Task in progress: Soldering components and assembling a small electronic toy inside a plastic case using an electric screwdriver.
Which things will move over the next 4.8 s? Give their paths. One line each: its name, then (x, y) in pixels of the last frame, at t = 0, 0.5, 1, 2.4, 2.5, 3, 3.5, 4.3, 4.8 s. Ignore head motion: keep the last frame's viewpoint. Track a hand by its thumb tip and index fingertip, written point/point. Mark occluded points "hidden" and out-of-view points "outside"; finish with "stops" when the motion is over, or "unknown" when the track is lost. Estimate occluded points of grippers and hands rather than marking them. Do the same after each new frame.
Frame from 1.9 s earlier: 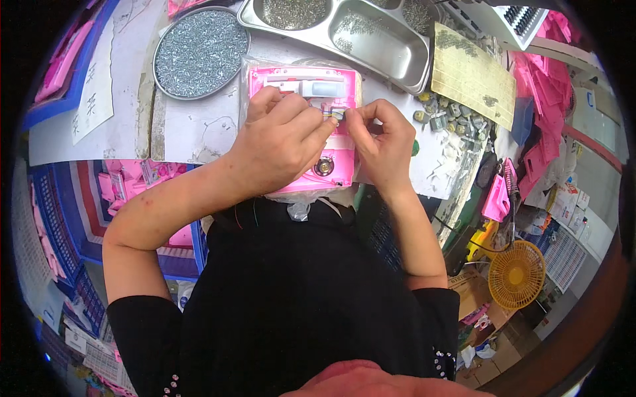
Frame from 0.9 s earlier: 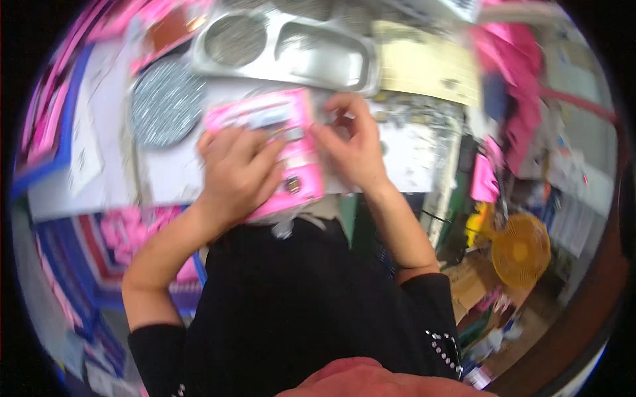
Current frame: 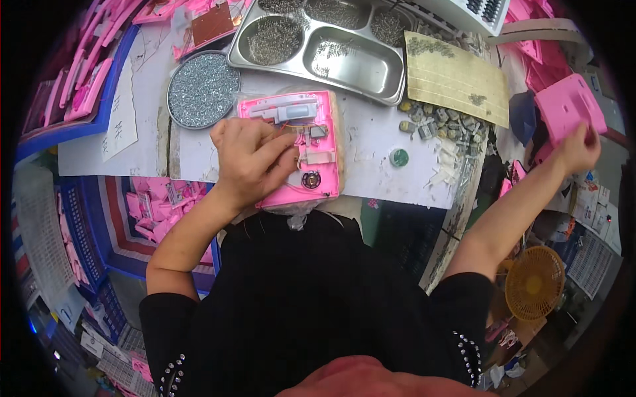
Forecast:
pink plastic back cover: (570, 109) (303, 90) (300, 142) (296, 146) stops
left hand: (289, 151)/(291, 136) (266, 101)/(271, 62) (273, 156)/(258, 113) (261, 186)/(253, 150) (260, 184)/(253, 150) (212, 90)/(207, 88) (195, 84)/(190, 81) (256, 113)/(243, 119) (247, 120)/(231, 121)
right hand: (581, 120)/(589, 123) (356, 111)/(377, 59) (333, 170)/(347, 130) (325, 186)/(331, 130) (323, 184)/(329, 129) (262, 95)/(258, 82) (204, 62)/(210, 58) (322, 70)/(329, 64) (325, 94)/(327, 87)

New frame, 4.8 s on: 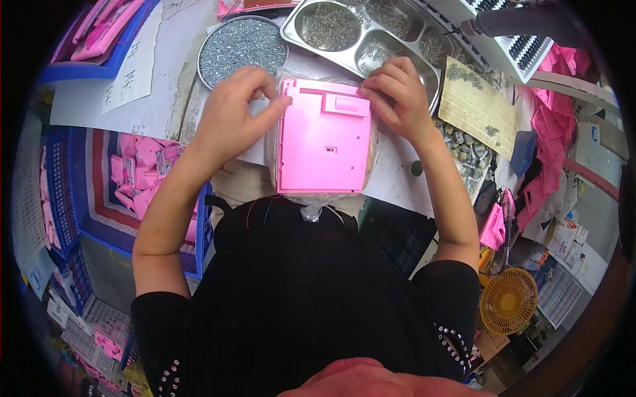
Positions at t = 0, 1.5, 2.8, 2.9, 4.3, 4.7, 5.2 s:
grey electric screwdriver: (522, 21) hidden (533, 237) (534, 239) (451, 248) (465, 237) (474, 181)
left hand: (285, 101)/(267, 97) (340, 173)/(347, 164) (331, 160)/(332, 153) (332, 163)/(334, 156) (324, 162)/(312, 162) (326, 163)/(318, 161) (325, 165)/(317, 163)
right hand: (363, 94)/(367, 88) (393, 161)/(408, 160) (495, 227)/(514, 160) (498, 237)/(519, 174) (380, 224)/(396, 212) (382, 213)/(397, 208) (402, 165)/(414, 160)

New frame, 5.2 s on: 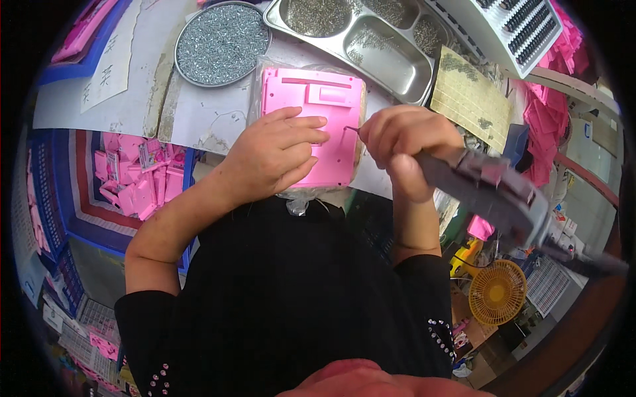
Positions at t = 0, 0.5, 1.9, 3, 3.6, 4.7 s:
grey electric screwdriver: (472, 189) (458, 174) (461, 212) (493, 215) (446, 131) (366, 61)
left hand: (310, 159)/(301, 157) (308, 163)/(306, 158) (311, 159)/(312, 152) (315, 153)/(319, 145) (289, 130)/(289, 120) (223, 43)/(219, 47)
right hand: (393, 165)/(405, 158) (373, 156)/(388, 155) (381, 214)/(385, 197) (440, 243)/(435, 167) (381, 171)/(374, 100) (251, 81)/(279, 73)

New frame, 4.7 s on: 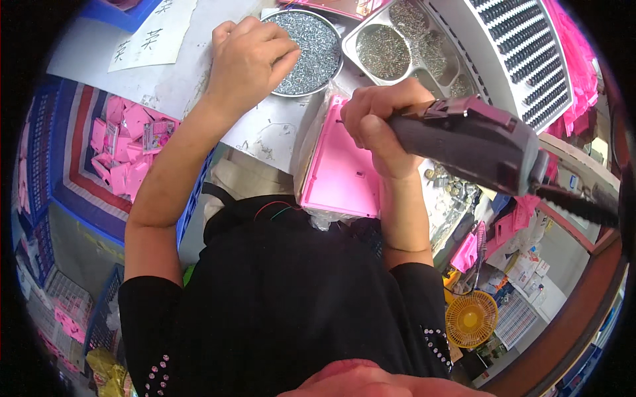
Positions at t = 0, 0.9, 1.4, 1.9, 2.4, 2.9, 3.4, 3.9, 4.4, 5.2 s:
grey electric screwdriver: (452, 139) (446, 294) (387, 283) (318, 396) (337, 395) (342, 363) (342, 335) (481, 316) (504, 294) (491, 259)
left hand: (296, 51)/(289, 53) (319, 130)/(322, 117) (298, 62)/(289, 59) (315, 173)/(314, 168) (314, 188)/(317, 180) (305, 155)/(334, 158) (311, 166)/(333, 162) (248, 241)/(255, 239) (362, 175)/(379, 165) (355, 175)/(374, 165)
right hand: (358, 117)/(375, 116) (421, 213)/(423, 181) (319, 213)/(334, 204) (388, 264)/(395, 226) (388, 275)/(392, 237) (340, 263)/(350, 243) (342, 248)/(347, 218) (467, 266)/(474, 236) (451, 253)/(459, 223) (426, 226)/(435, 200)

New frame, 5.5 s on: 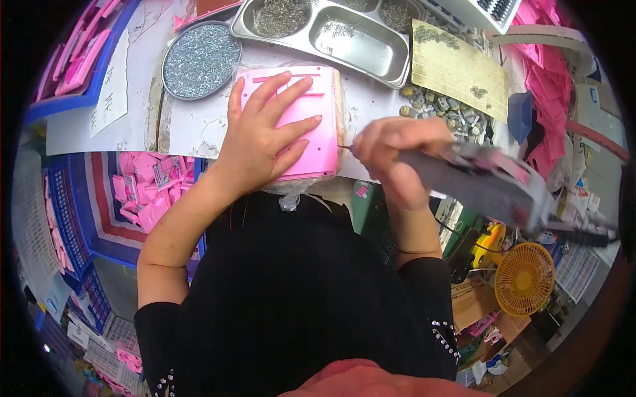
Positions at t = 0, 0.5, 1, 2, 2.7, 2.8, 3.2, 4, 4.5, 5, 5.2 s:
pink toy case with circuit board: (290, 123) (288, 125) (149, 218) hidden hidden hidden hidden hidden hidden hidden hidden
pink plastic back cover: (290, 122) (288, 123) (148, 216) hidden hidden hidden hidden hidden hidden hidden hidden
grey electric screwdriver: (462, 182) (497, 214) (520, 110) (537, 34) outside stops
pink toy case with circuit board: hidden hidden outside outside (267, 92) (272, 114) (311, 127) (288, 118) stops
left hand: (301, 143)/(316, 122) (297, 97)/(295, 64) (152, 227)/(157, 219) outside (320, 56)/(337, 55) (332, 70)/(366, 65) (269, 185)/(277, 158) (275, 178)/(271, 168) (267, 181)/(264, 174) (231, 206)/(225, 201) (219, 210)/(212, 210)
right hand: (385, 171)/(391, 134) (443, 153)/(438, 99) (454, 94)/(454, 61) (446, 38)/(476, 16) (337, 68)/(283, 44) (330, 112)/(296, 70) (348, 134)/(335, 128) (325, 123)/(344, 138) (326, 125)/(343, 132) (295, 185)/(279, 166) (277, 185)/(260, 167)

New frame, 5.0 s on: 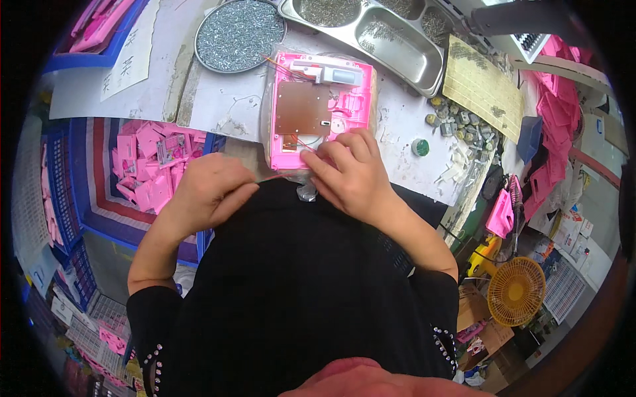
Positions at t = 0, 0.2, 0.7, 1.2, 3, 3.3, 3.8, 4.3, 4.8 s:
small white plastic latch: hidden hidden hidden hidden hidden hidden (482, 152) (463, 104) (412, 47)
left hand: (253, 191)/(248, 185) (235, 194)/(228, 193) (263, 206)/(260, 196) (273, 172)/(274, 164) (274, 165)/(276, 153) (280, 159)/(290, 140) (395, 37)/(394, 33) (383, 39)/(385, 31) (407, 37)/(394, 40)
right hand: (319, 177)/(309, 155) (302, 175)/(288, 154) (285, 170)/(290, 159) (514, 29)/(517, 30) (359, 158)/(364, 147) (460, 157)/(465, 150) (475, 150)/(480, 144) (455, 98)/(448, 93) (413, 52)/(415, 45)

